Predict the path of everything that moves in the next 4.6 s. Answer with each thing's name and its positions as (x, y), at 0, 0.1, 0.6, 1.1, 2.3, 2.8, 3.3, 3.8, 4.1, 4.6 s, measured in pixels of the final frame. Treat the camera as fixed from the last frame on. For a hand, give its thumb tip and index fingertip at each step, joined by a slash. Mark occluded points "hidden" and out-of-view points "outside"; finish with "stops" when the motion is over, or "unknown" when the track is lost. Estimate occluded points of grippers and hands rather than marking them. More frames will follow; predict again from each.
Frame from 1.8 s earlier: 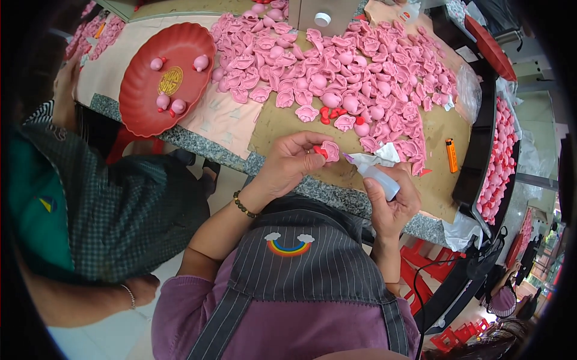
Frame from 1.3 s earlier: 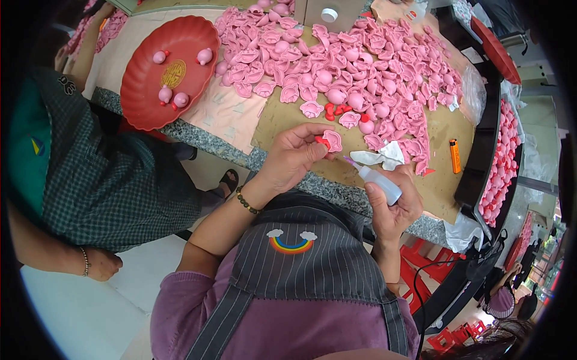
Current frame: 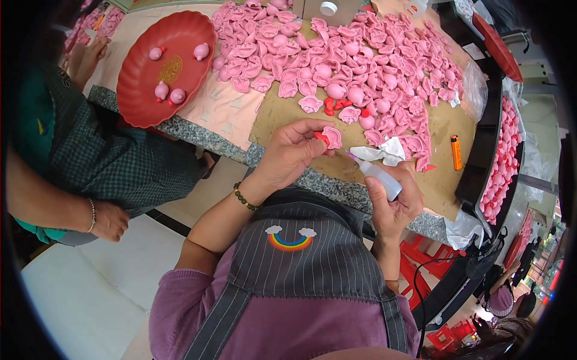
small glue bottle with purple nozzle: (380, 178) (380, 177) (382, 177) (377, 173) (374, 181) (388, 181) (451, 158) (442, 110) (422, 147) (382, 158)
pink toy half-shell with red feet: (330, 138) (330, 137) (332, 143) (333, 145) (332, 142) (332, 146) (328, 146) (328, 139) (343, 136) (333, 130)
plain pink toy half-shell: hidden hidden hidden hidden hidden hidden hidden hidden (396, 133) (359, 143)
left hand: (320, 142)/(331, 124) (320, 143)/(331, 124) (321, 145)/(335, 130) (323, 149)/(337, 133) (320, 149)/(333, 131) (325, 151)/(336, 126) (322, 157)/(331, 131) (324, 148)/(333, 125) (336, 147)/(349, 122) (322, 136)/(339, 110)
right hand: (367, 179)/(380, 170) (366, 178)/(380, 169) (369, 176)/(380, 167) (365, 173)/(376, 164) (362, 180)/(373, 172) (378, 186)/(385, 171) (438, 139)/(440, 140) (430, 99)/(433, 96) (403, 137)/(408, 125) (358, 148)/(362, 137)

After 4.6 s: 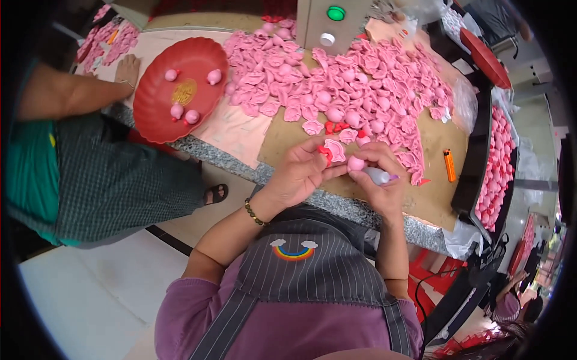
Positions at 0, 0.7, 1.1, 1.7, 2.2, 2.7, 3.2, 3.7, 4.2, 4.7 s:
small glue bottle with purple nozzle: (378, 175) (375, 183) (375, 191) (378, 192) (377, 193) (376, 192) (370, 196) (371, 199) (369, 196) (440, 172)
pink toy half-shell with red feet: (333, 151) (337, 153) (339, 157) (347, 170) (348, 171) (348, 170) (349, 179) (350, 185) (347, 182) (417, 138)
plain pink toy half-shell: (356, 163) (354, 165) (354, 173) (356, 172) (354, 173) (354, 171) (355, 176) (350, 180) (349, 177) (421, 130)
left hand: (323, 156)/(338, 133) (325, 154)/(341, 142) (326, 157)/(344, 146) (338, 173)/(348, 158) (341, 176)/(351, 161) (342, 177)/(350, 159) (343, 183)/(349, 166) (345, 189)/(351, 172) (340, 181)/(345, 169) (416, 147)/(421, 120)
right hand: (355, 168)/(358, 157) (348, 178)/(358, 171) (350, 186)/(356, 169) (350, 182)/(361, 166) (349, 182)/(360, 168) (350, 181)/(360, 166) (345, 184)/(358, 169) (345, 193)/(356, 175) (342, 187)/(355, 172) (413, 142)/(435, 126)

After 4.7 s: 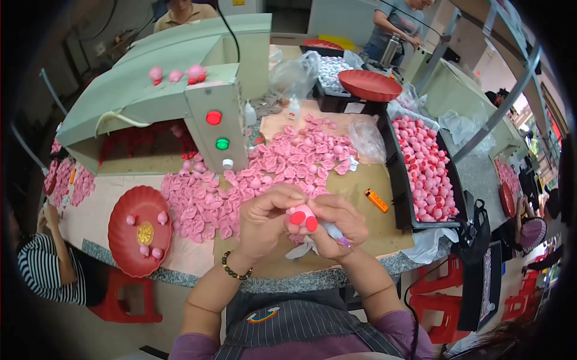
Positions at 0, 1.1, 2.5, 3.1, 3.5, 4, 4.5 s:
small glue bottle with purple nozzle: (333, 231) (359, 210) (365, 208) (361, 203) (365, 201) (358, 198) (358, 186)
pink toy half-shell with red feet: (301, 220) (325, 195) (330, 188) (327, 183) (331, 183) (324, 181) (328, 169)
plain pink toy half-shell: (302, 212) (326, 186) (333, 180) (330, 176) (335, 176) (328, 174) (331, 163)
left hand: (301, 228)/(300, 205) (325, 199)/(322, 176) (322, 197)/(326, 174) (324, 192)/(324, 169) (328, 192)/(327, 171) (322, 192)/(322, 170) (325, 177)/(323, 161)
right hand: (303, 222)/(310, 204) (325, 201)/(337, 178) (324, 198)/(341, 174) (325, 193)/(339, 170) (326, 193)/(340, 171) (323, 190)/(336, 167) (325, 177)/(338, 159)

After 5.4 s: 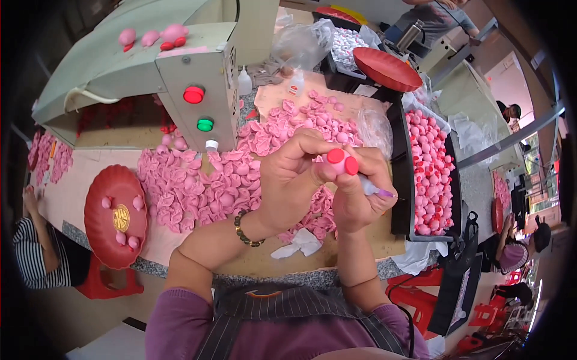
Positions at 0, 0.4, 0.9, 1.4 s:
small glue bottle with purple nozzle: (368, 186) (369, 199) (335, 178) (371, 179)
pink toy half-shell with red feet: (340, 162) (342, 173) (341, 151) (341, 154)
plain pink toy half-shell: (340, 166) (341, 177) (335, 150) (349, 160)
left hand: (334, 171)/(333, 151) (337, 185)/(337, 162) (335, 165)/(331, 139) (336, 165)/(343, 139)
right hand: (333, 174)/(346, 152) (340, 188)/(349, 161) (349, 155)/(339, 131) (330, 174)/(351, 146)

